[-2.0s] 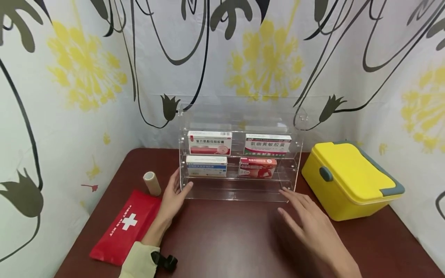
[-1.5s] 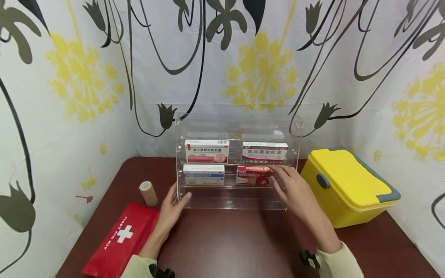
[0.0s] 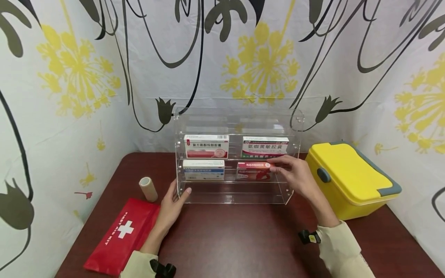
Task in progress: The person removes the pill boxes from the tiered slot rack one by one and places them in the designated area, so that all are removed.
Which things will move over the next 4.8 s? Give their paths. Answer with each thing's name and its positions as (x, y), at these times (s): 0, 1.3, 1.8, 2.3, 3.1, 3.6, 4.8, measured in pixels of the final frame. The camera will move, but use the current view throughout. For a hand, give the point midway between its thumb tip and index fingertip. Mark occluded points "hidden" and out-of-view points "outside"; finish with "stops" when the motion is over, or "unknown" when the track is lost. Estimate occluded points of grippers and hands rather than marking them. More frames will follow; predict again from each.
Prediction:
red pill box: (254, 171) (272, 190) (270, 222) (269, 221) stops
right hand: (274, 165) (295, 179) (287, 208) (283, 208) (283, 208) (284, 203) (227, 165)

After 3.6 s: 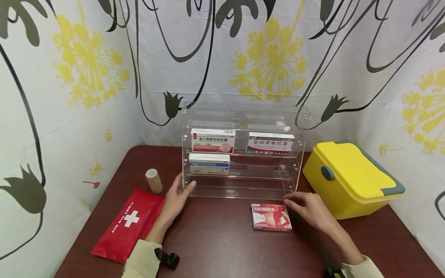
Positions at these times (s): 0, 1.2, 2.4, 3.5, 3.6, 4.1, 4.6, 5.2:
blue and white pill box: (209, 164) (209, 164) (210, 159) (211, 197) (212, 204) (214, 215) stops
right hand: (287, 199) (232, 161) (233, 154) (236, 185) (237, 191) (237, 202) stops

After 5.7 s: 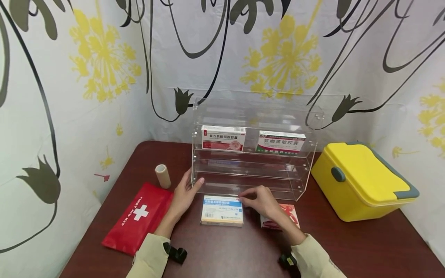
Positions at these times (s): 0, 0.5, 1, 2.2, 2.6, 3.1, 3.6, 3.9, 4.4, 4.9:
white, green and magenta pill box: (281, 143) (281, 143) (281, 143) (278, 143) (280, 137) (287, 125) (291, 133) (292, 154) (293, 195) (295, 220)
right hand: (243, 198) (262, 191) (312, 137) (303, 136) (307, 130) (317, 118) (321, 126) (322, 147) (323, 189) (326, 214)

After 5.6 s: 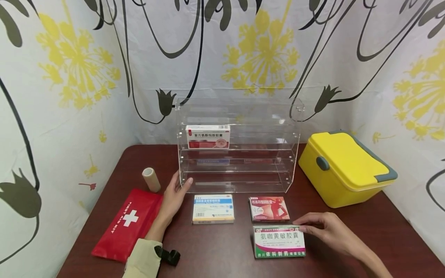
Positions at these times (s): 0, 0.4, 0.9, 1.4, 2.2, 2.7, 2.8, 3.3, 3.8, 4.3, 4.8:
white pill box with red band: (208, 137) (208, 137) (208, 137) (208, 137) (208, 137) (207, 139) (207, 138) (205, 136) (202, 119) (207, 160) (211, 202)
right hand: (301, 226) (297, 224) (295, 224) (288, 192) (230, 130) (229, 131) (229, 131) (229, 127) (228, 111) (235, 151) (238, 192)

